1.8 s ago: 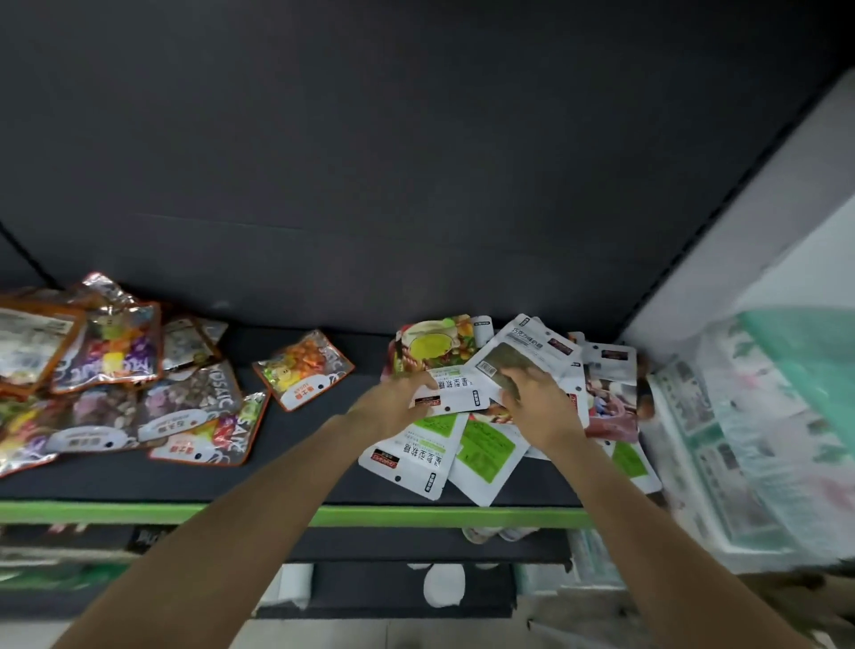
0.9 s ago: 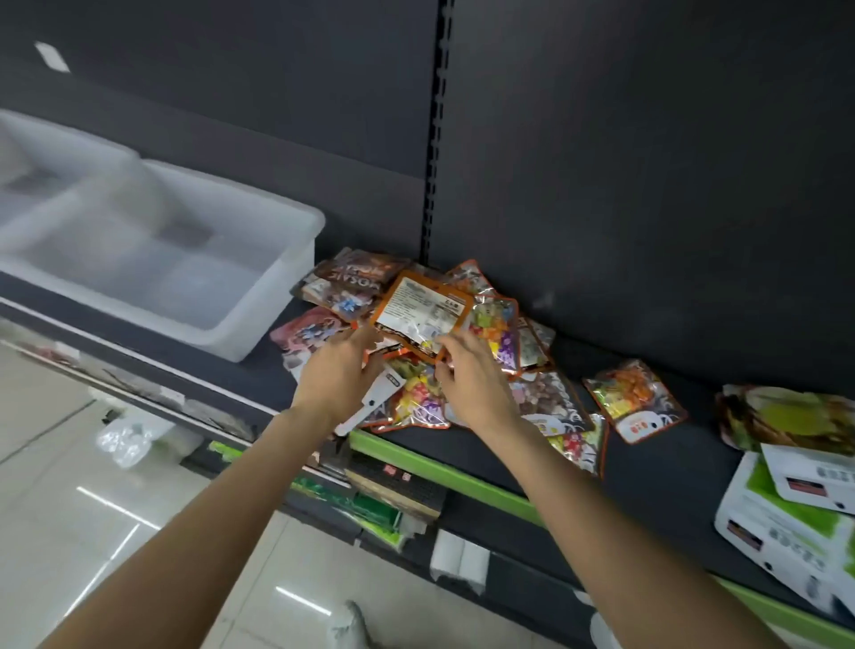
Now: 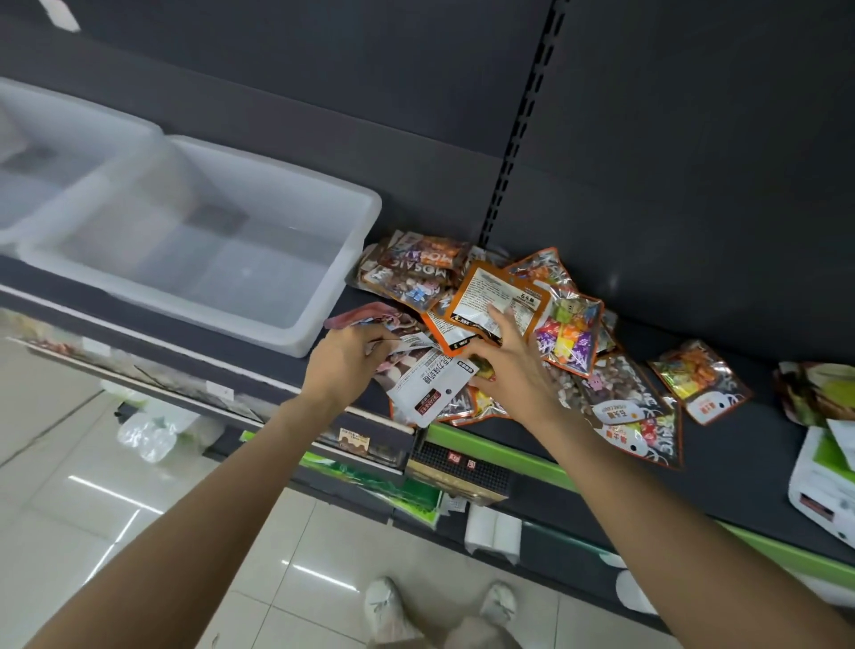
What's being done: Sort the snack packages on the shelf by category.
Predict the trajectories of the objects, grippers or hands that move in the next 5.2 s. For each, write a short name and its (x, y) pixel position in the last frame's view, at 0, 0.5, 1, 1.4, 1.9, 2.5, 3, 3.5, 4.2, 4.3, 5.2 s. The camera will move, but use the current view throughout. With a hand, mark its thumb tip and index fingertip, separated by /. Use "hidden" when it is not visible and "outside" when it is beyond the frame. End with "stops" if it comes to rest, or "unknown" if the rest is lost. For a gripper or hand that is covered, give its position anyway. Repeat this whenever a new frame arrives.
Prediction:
white and pink chocolate pouch: (381, 332) (408, 307) (554, 288) (849, 368) outside (816, 426) stops
white and pink chocolate pouch: (427, 383) (433, 355) (644, 311) outside outside outside stops
orange candy packet: (700, 381) (700, 381) (700, 381) (700, 381) (700, 381) (707, 382) (678, 361) (675, 345) stops
orange-bordered packet with white label: (494, 302) (494, 302) (494, 302) (494, 302) (494, 302) (494, 302) (494, 302) (494, 302) (494, 302) (494, 302) (557, 303)
colorful Mosaic candy packet: (569, 332) (569, 332) (569, 332) (569, 332) (569, 332) (569, 332) (569, 332) (563, 323) (587, 338) (575, 332) (589, 333)
brown Mosaic stone candy packet: (620, 391) (620, 391) (620, 391) (620, 391) (620, 391) (618, 389) (616, 388) (637, 392) (642, 387) (636, 386) (652, 380)
left hand: (387, 339)/(393, 340) (395, 273)/(402, 276) (559, 240)/(561, 240) outside outside (699, 388)/(697, 365) (555, 367)/(558, 298) (641, 375)/(656, 315) (620, 373)/(622, 299) (592, 370)/(588, 290) (544, 344)/(528, 284)
right hand: (468, 381)/(462, 358) (495, 324)/(491, 326) (711, 278)/(716, 282) outside outside (759, 403)/(749, 374) (607, 395)/(638, 353) (700, 383)/(711, 361) (641, 394)/(649, 349) (631, 397)/(641, 352) (648, 367)/(643, 334)

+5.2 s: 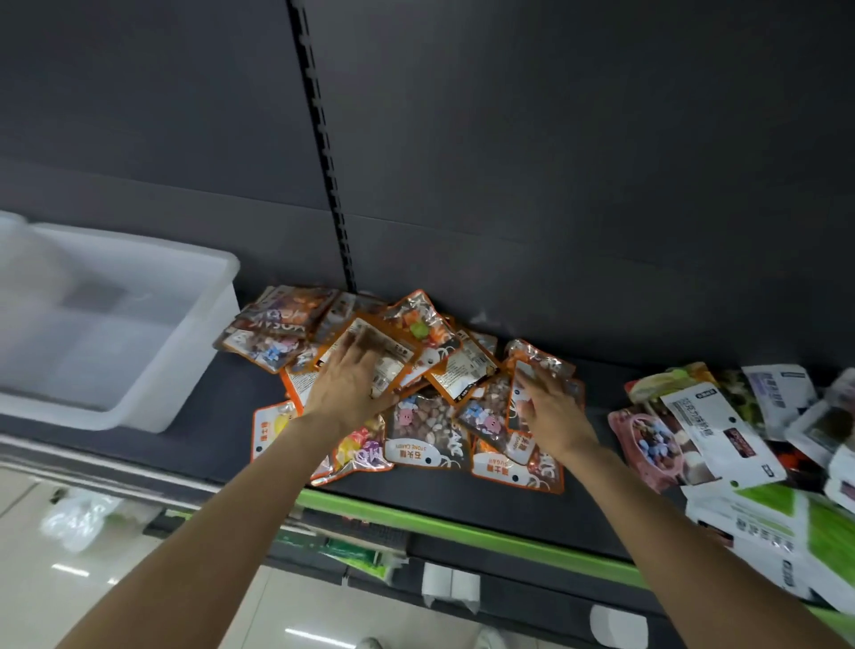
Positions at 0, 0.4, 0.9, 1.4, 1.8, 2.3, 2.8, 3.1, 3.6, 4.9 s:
orange-bordered packet with white label: (367, 353) (398, 329) (381, 325) (381, 325) hidden hidden hidden hidden hidden hidden
colorful Mosaic candy packet: (461, 368) (445, 378) (482, 360) (477, 361) (495, 346) hidden hidden hidden hidden hidden
brown Mosaic stone candy packet: (501, 415) (493, 417) (479, 419) (479, 419) (479, 419) (479, 419) (479, 419) (479, 419) (479, 419) hidden
brown Mosaic candy packet: (341, 314) (341, 314) (349, 314) (423, 293) (423, 340) (430, 348) (436, 338) (448, 312) (433, 346) (433, 346)
orange-bordered Mosaic packet: hidden hidden hidden hidden hidden hidden (382, 345) (372, 328) (363, 292) (479, 351)
left hand: (398, 388)/(380, 329) (425, 389)/(413, 332) (384, 349)/(393, 317) (400, 297)/(398, 295) (422, 386)/(427, 323) (381, 361)/(378, 364) (362, 329)/(364, 324) (348, 308)/(352, 310) (323, 266)/(332, 267) (291, 307)/(291, 307)
right hand: (519, 397)/(516, 362) (448, 386)/(452, 343) (454, 377)/(489, 337) (493, 348)/(508, 326) (470, 386)/(469, 345) (471, 346)/(462, 319) (456, 375)/(463, 323) (467, 324)/(468, 293) (468, 383)/(453, 340) (432, 392)/(421, 334)

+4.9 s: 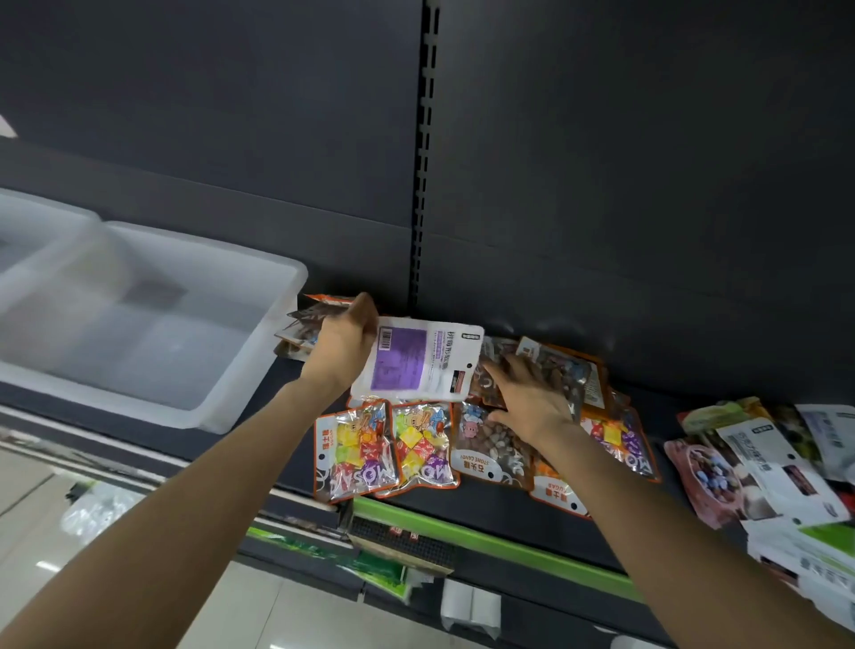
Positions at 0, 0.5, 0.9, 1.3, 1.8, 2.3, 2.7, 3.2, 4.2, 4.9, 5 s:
white and purple fruit snack pouch: (421, 359) (476, 316) (601, 352) (763, 439) (709, 430) stops
white and purple fruit snack pouch: hidden hidden hidden hidden hidden hidden hidden (395, 384) (454, 363) (849, 421) (823, 467)
colorful Mosaic candy packet: (337, 321) (337, 321) (337, 321) (337, 321) (337, 321) (337, 321) (337, 321) (334, 307) (338, 313) (371, 326) (371, 326)
bright orange packet with white label: hidden hidden (385, 350) (385, 350) (385, 350) (385, 350) (385, 350) (380, 326) hidden (382, 352) (382, 352)
left hand: (372, 319)/(370, 319) (433, 295)/(436, 298) (571, 345)/(572, 306) (602, 459)/(608, 387) (472, 379)/(473, 353) (373, 382)/(374, 340) (376, 397)/(376, 339) (359, 342)/(366, 324) (390, 345)/(388, 336) (631, 463)/(614, 382) (625, 468)/(611, 386)
right hand: (494, 409)/(484, 352) (503, 356)/(545, 291) (647, 366)/(658, 362) (776, 489)/(741, 447) (536, 379)/(528, 348) (428, 386)/(423, 348) (427, 388)/(430, 353) (407, 399)/(428, 362) (499, 338)/(504, 339) (840, 436)/(831, 420) (748, 472)/(749, 447)

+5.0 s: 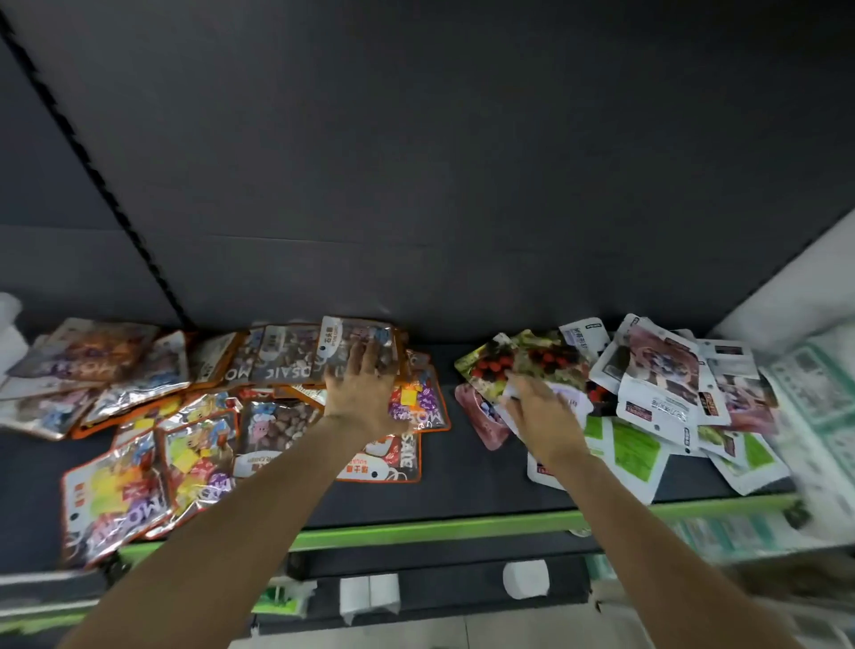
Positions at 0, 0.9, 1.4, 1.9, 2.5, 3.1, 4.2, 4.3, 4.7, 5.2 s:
colorful Mosaic candy packet: (87, 351) (38, 348) (60, 330) (148, 338) (215, 361) (267, 357) hidden hidden hidden hidden
bright orange packet with white label: (144, 375) (144, 375) (147, 350) (233, 324) (304, 299) stops
brown Mosaic stone candy packet: hidden hidden hidden hidden (44, 361) (120, 356) (137, 354) stops
left hand: (413, 422)/(394, 349) (96, 422)/(67, 364) (76, 365)/(94, 329) (136, 294)/(152, 286) (176, 372)/(175, 299) (67, 363)/(79, 340) (124, 423)/(136, 372) (117, 413)/(131, 370) (89, 413)/(85, 359) (14, 352)/(27, 348)
right hand: (509, 395)/(514, 372) (145, 400)/(143, 352) (151, 369)/(165, 332) (244, 305)/(250, 311) (293, 355)/(302, 299) (187, 390)/(183, 337) (145, 371)/(159, 331) (138, 390)/(145, 349) (166, 401)/(162, 360) (166, 395)/(167, 352)

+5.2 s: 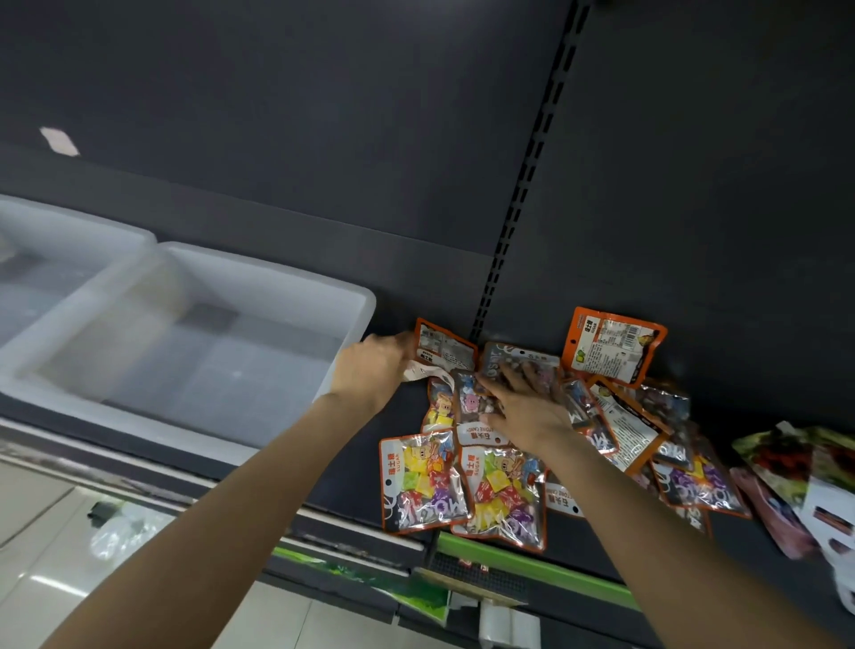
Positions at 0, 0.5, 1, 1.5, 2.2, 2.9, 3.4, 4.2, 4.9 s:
white and brown snack pouches: (417, 367) (494, 364) outside outside outside stops
colorful Mosaic candy packet: hidden hidden (583, 446) (583, 446) (563, 432) (544, 419) (538, 411) (538, 411) hidden
bright orange packet with white label: (612, 348) (612, 348) (612, 348) (612, 348) (612, 348) (612, 348) (612, 348) (612, 348) (587, 346)
left hand: (403, 346)/(404, 342) (457, 328)/(460, 321) (836, 391)/(819, 381) outside (592, 441)/(558, 393) (522, 445)/(517, 389) (462, 361)/(473, 322) (491, 423)/(486, 372) (542, 446)/(537, 382)
right hand: (481, 407)/(478, 366) (555, 401)/(546, 364) (847, 496)/(830, 454) outside (677, 470)/(670, 417) (560, 430)/(574, 379) (580, 428)/(603, 375) (562, 381)/(560, 354) (598, 372)/(640, 346)

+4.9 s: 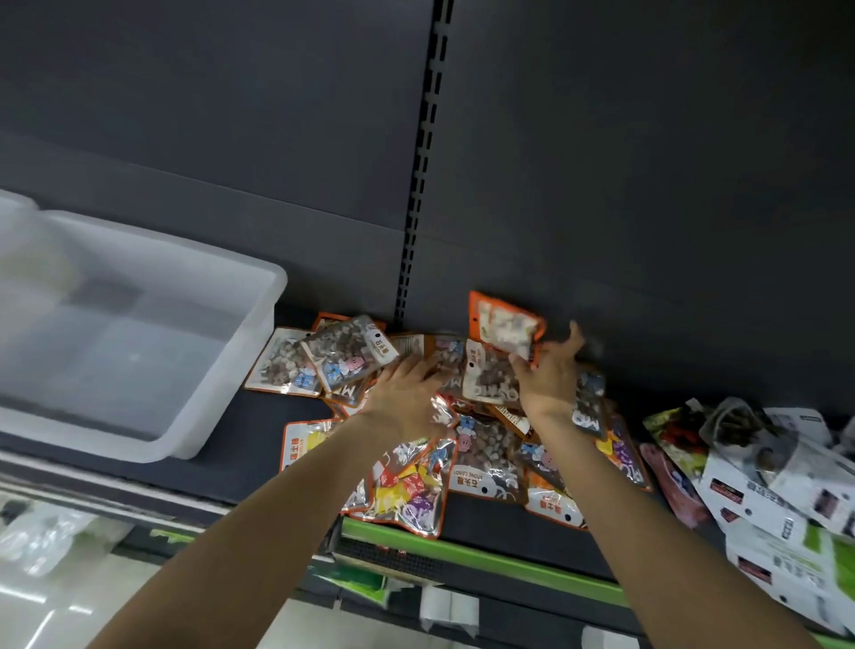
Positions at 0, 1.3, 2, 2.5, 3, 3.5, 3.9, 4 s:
left hand: (455, 428)/(455, 363) (404, 430)/(408, 354) (331, 335)/(331, 316) (452, 416)/(464, 369) (387, 355)/(365, 305) (378, 359)/(365, 331) (445, 413)/(461, 350) (428, 388)/(452, 345)
right hand: (513, 352)/(556, 326) (465, 360)/(449, 337) (478, 390)/(497, 352) (525, 441)/(558, 375) (510, 416)/(518, 352) (461, 367)/(463, 318) (495, 433)/(488, 365) (499, 411)/(494, 360)

